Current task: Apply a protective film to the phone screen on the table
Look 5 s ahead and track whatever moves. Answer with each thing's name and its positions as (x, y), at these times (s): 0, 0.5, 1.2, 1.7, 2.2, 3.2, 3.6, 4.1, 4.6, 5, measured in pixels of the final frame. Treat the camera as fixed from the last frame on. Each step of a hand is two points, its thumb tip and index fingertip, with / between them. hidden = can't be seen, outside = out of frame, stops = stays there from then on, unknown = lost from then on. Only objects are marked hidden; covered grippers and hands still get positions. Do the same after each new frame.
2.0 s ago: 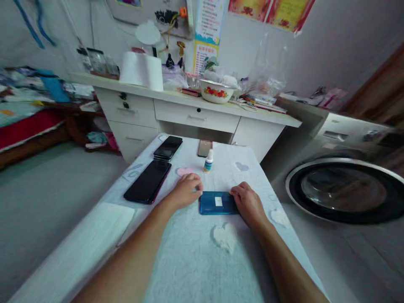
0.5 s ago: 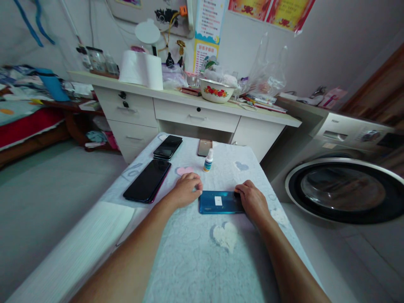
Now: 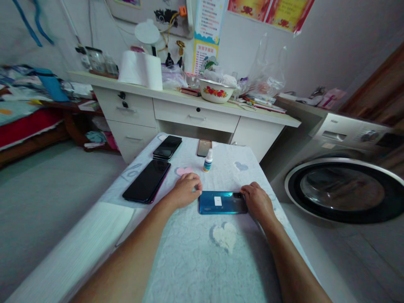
thin cotton swab: hidden hidden hidden hidden hidden (240, 199) (242, 194) (246, 202) (249, 209) (244, 197)
left hand: (199, 192)/(201, 192) (199, 192)/(201, 192) (199, 192)/(201, 193) (199, 192)/(201, 192) (199, 192)/(200, 192) (198, 201)/(200, 193) stops
right hand: (243, 189)/(240, 193) (237, 190)/(233, 193) (241, 191)/(237, 194) (233, 196)/(229, 198) (242, 194)/(239, 195) (241, 199)/(238, 201) (242, 191)/(240, 193) (246, 203)/(246, 205) (250, 210)/(250, 212) (244, 197)/(243, 199)

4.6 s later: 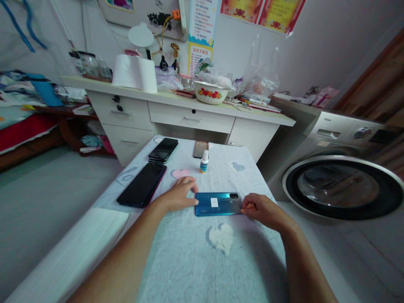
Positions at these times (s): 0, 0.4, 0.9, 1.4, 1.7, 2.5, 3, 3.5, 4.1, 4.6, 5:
thin cotton swab: (244, 210) (240, 198) (233, 197) (234, 210) (241, 205) (225, 204) (225, 205) (232, 199) (221, 209) (235, 201) (224, 203)
right hand: (246, 211)/(245, 213) (240, 198)/(239, 199) (233, 200)/(230, 201) (239, 211)/(234, 213) (242, 206)/(241, 207) (225, 203)/(222, 206) (226, 206)/(223, 208) (232, 200)/(230, 202) (222, 209)/(220, 212) (237, 202)/(235, 204) (224, 205)/(222, 206)

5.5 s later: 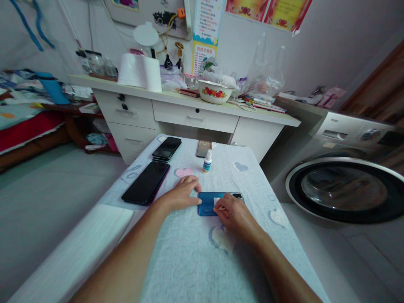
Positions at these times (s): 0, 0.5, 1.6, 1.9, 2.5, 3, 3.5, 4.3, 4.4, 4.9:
thin cotton swab: (217, 209) (235, 211) (231, 196) hidden hidden hidden hidden hidden (201, 205) (203, 209)
left hand: (198, 202)/(199, 194) (198, 202)/(199, 195) (198, 202)/(199, 195) (197, 203)/(198, 195) (197, 202)/(198, 194) (196, 202)/(198, 193) (197, 202)/(198, 193) (193, 194)/(197, 193) (194, 195)/(198, 193) (196, 197)/(198, 194)
right hand: (218, 210)/(217, 212) (237, 213)/(236, 215) (231, 197)/(229, 198) (231, 191)/(230, 193) (218, 192)/(217, 194) (216, 191)/(215, 193) (205, 190)/(202, 192) (201, 200)/(199, 206) (201, 205)/(199, 209) (203, 210)/(201, 212)

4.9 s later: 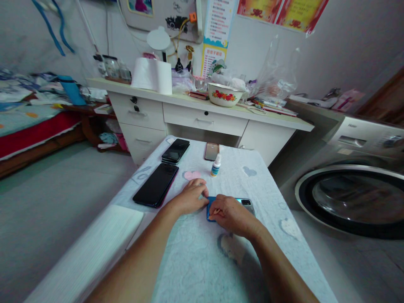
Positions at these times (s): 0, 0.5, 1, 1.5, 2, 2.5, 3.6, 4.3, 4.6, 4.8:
blue smartphone with white sticker: (212, 204) (212, 204) (212, 204) (212, 204) (212, 204) (212, 204) (212, 204) (212, 204) (212, 204) (232, 212)
thin cotton swab: (213, 215) (218, 197) (215, 215) (220, 212) (228, 198) (222, 212) (224, 217) (235, 203) (233, 215) (235, 219)
left hand: (205, 202)/(207, 199) (207, 203)/(208, 199) (207, 203)/(207, 199) (208, 203)/(209, 199) (209, 207)/(209, 199) (210, 207)/(208, 200) (209, 211)/(209, 200) stops
right hand: (213, 217)/(211, 219) (217, 197)/(216, 197) (214, 216)/(213, 218) (219, 212)/(218, 215) (227, 198)/(225, 199) (222, 213)/(220, 214) (224, 218)/(223, 219) (234, 204)/(232, 206) (234, 216)/(232, 217) (235, 219)/(234, 222)

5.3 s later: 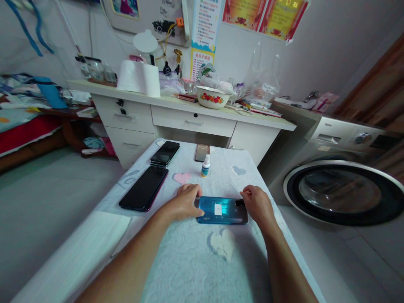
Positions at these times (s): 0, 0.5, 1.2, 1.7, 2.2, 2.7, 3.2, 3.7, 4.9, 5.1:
blue smartphone with white sticker: (222, 210) (224, 210) (224, 198) (224, 196) (220, 200) (225, 206) (215, 198) (215, 198) (217, 200) (219, 201)
left hand: (200, 213)/(200, 199) (203, 212)/(203, 196) (202, 198)/(201, 195) (201, 197)/(201, 196) (201, 199)/(201, 197) (200, 201)/(201, 198) (206, 199)/(205, 196) (207, 201)/(206, 198) stops
right hand: (244, 192)/(243, 195) (244, 193)/(244, 197) (247, 186)/(245, 185) (244, 190)/(242, 191) (225, 195)/(220, 193) (237, 193)/(233, 192) (224, 194)/(219, 192) (225, 195)/(220, 193) (227, 195)/(221, 195) (232, 194)/(226, 194)

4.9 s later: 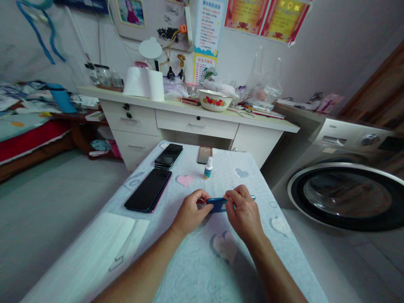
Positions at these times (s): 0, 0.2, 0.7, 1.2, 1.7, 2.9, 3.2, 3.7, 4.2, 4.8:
blue smartphone with white sticker: (220, 205) (223, 205) (242, 202) (224, 205) (222, 203) (218, 205) (220, 204) (219, 204) (243, 203) (220, 206)
right hand: (230, 199)/(224, 198) (235, 197)/(229, 198) (216, 202)/(210, 202) (237, 198)/(230, 197) (240, 195)/(234, 197) (228, 200)/(223, 200) (238, 196)/(234, 198) (229, 199)/(224, 199) (218, 204)/(213, 204) (232, 199)/(227, 199)

